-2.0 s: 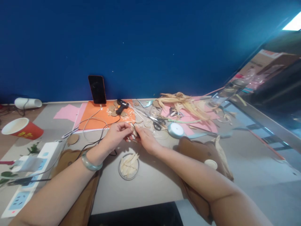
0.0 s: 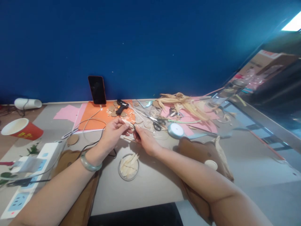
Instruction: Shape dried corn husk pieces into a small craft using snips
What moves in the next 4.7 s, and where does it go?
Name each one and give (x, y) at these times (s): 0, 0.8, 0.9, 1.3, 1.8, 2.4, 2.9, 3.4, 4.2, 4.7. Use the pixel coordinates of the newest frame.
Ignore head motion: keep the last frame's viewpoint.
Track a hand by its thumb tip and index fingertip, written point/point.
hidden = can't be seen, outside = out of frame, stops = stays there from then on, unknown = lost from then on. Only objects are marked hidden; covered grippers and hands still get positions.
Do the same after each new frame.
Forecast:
pale corn husk piece: (127, 124) (128, 124) (128, 124) (129, 124) (129, 124) (128, 125) (134, 134) stops
left hand: (132, 124)/(126, 125) (132, 124)/(127, 125) (132, 124)/(127, 125) (132, 125)/(128, 126) (132, 125)/(127, 126) (131, 127)/(127, 128) (136, 134)/(131, 134) stops

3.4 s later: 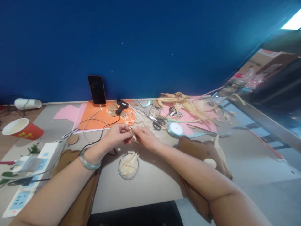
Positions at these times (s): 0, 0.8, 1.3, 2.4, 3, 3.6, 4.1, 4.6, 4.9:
small black thread snips: (133, 131) (133, 130) (134, 130) (139, 142) (138, 145) (138, 133) (141, 141) (139, 142) (141, 132)
pale corn husk piece: (133, 134) (134, 133) (133, 133) (130, 157) (129, 156) (132, 149) (131, 159) hidden hidden
left hand: (134, 135)/(131, 135) (136, 132)/(132, 135) (134, 133)/(130, 135) (127, 159)/(125, 159) (125, 158)/(125, 157) (134, 152)/(133, 153) (129, 155)/(129, 158) (126, 123)/(124, 125) (126, 120)/(123, 123)
right hand: (133, 125)/(137, 138) (133, 126)/(135, 139) (133, 125)/(138, 137) (144, 145)/(142, 145) (144, 147)/(144, 147) (133, 142)/(133, 142) (148, 144)/(149, 143) (144, 145)/(145, 145) (146, 135)/(146, 136)

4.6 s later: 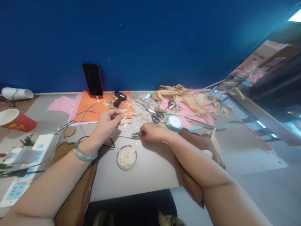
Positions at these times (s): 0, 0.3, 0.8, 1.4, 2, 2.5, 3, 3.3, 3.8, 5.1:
small black thread snips: (137, 134) (139, 124) (138, 125) (138, 126) (137, 124) (140, 130) (142, 136) (142, 125) (141, 116) (140, 115)
thin wooden stick: (129, 137) (136, 131) (136, 131) (135, 131) (131, 127) (131, 133) (133, 140) (135, 128) hidden hidden
left hand: (125, 115)/(123, 117) (124, 112)/(121, 114) (124, 113)/(121, 114) (120, 110)/(118, 112) (120, 116)/(121, 113) (123, 120)/(124, 119) (123, 122)/(124, 124) (123, 122)/(124, 124) (128, 117)/(125, 118) (136, 125)/(132, 126)
right hand: (143, 137)/(144, 138) (144, 127)/(145, 128) (143, 129)/(143, 130) (142, 129)/(143, 130) (140, 127)/(141, 128) (144, 133)/(146, 133) (148, 139)/(149, 139) (147, 126)/(147, 127) (135, 120)/(136, 117) (134, 116)/(136, 121)

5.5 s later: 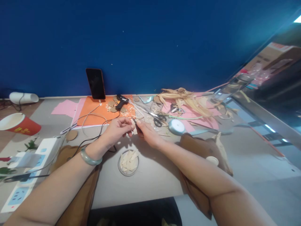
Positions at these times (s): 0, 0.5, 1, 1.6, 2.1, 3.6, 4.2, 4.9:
pale corn husk piece: (134, 127) (134, 128) (134, 129) (134, 128) (126, 118) (128, 120) stops
left hand: (137, 126)/(131, 126) (136, 125)/(131, 127) (137, 126)/(132, 128) (137, 125)/(131, 128) (129, 115)/(125, 119) (131, 118)/(126, 122) stops

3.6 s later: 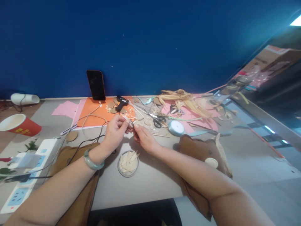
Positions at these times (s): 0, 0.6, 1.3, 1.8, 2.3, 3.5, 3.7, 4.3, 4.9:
small black thread snips: (133, 127) (136, 125) (133, 127) (134, 128) (136, 123) (139, 124) (135, 126) stops
right hand: (135, 123)/(136, 135) (137, 121)/(136, 133) (135, 123)/(135, 134) (135, 123)/(136, 135) (138, 121)/(137, 132) (140, 118)/(135, 129) (137, 121)/(135, 132) stops

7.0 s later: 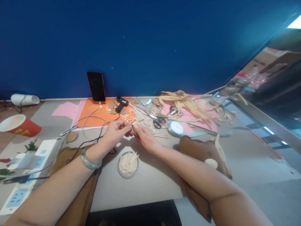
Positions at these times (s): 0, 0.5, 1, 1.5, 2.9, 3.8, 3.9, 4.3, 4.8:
small black thread snips: (134, 129) (137, 123) (145, 121) (138, 121) (134, 126) (135, 127) (135, 126) (141, 121) (139, 121)
pale corn husk piece: (132, 130) (132, 129) (131, 159) hidden hidden hidden hidden hidden hidden
left hand: (135, 126)/(131, 130) (133, 124)/(131, 130) (129, 154)/(130, 159) (133, 141)/(133, 143) (134, 126)/(131, 131) (134, 127)/(131, 131) (134, 126)/(131, 130) (130, 124)/(130, 123) (133, 123)/(131, 123)
right hand: (134, 124)/(135, 135) (139, 119)/(138, 131) (142, 123)/(143, 122) (139, 123)/(138, 123) (134, 122)/(138, 134) (135, 121)/(138, 134) (136, 120)/(138, 132) (133, 125)/(137, 127) (134, 125)/(138, 129)

